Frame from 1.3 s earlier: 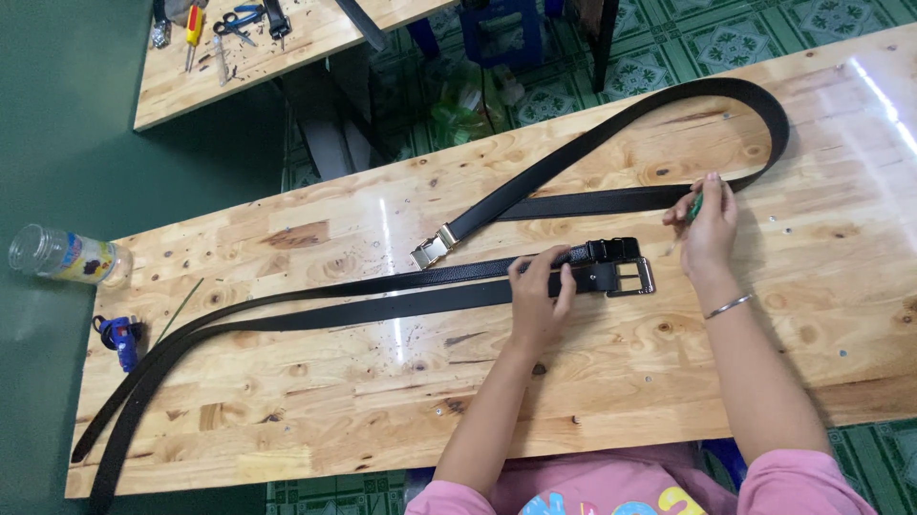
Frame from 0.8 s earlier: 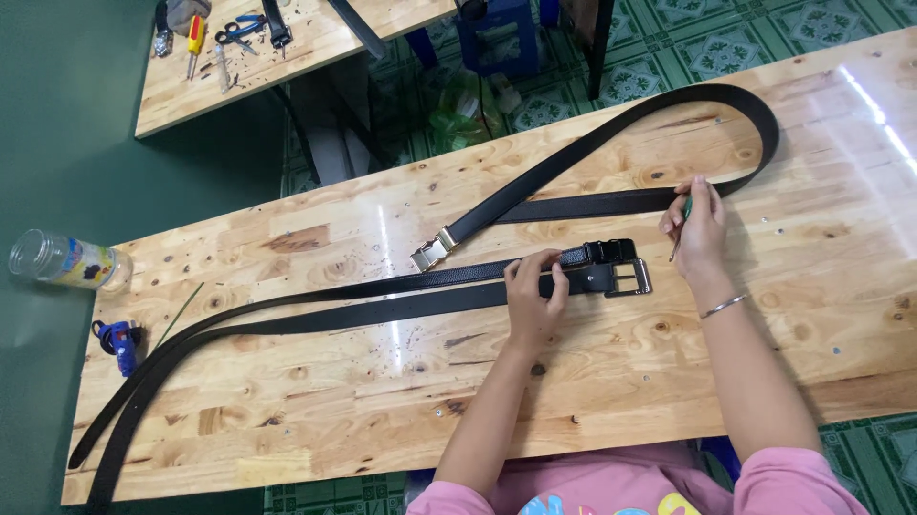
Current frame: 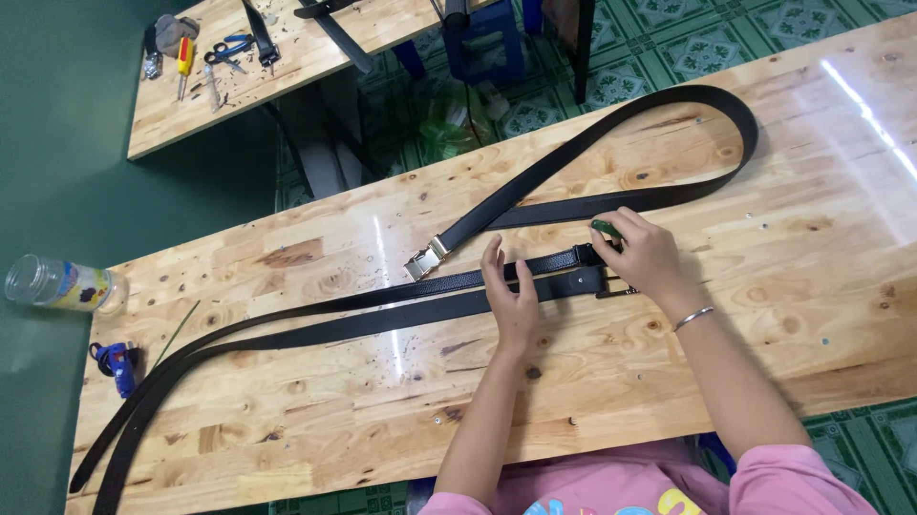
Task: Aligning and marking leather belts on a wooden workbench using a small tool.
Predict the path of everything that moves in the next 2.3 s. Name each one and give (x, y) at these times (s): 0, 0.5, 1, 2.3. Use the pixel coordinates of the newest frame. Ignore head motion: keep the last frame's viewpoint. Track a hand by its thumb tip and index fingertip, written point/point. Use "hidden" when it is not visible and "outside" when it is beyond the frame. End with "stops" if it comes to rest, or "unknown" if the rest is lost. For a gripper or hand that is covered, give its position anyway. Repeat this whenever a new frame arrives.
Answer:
small green-handled tool: (609, 232) (609, 231) (504, 241) (560, 261)
left hand: (518, 261)/(499, 234) (507, 258)/(493, 241) (380, 305)/(365, 305) (426, 284)/(409, 279)
right hand: (592, 231)/(593, 225) (588, 230)/(587, 225) (498, 249)/(488, 237) (557, 267)/(550, 254)

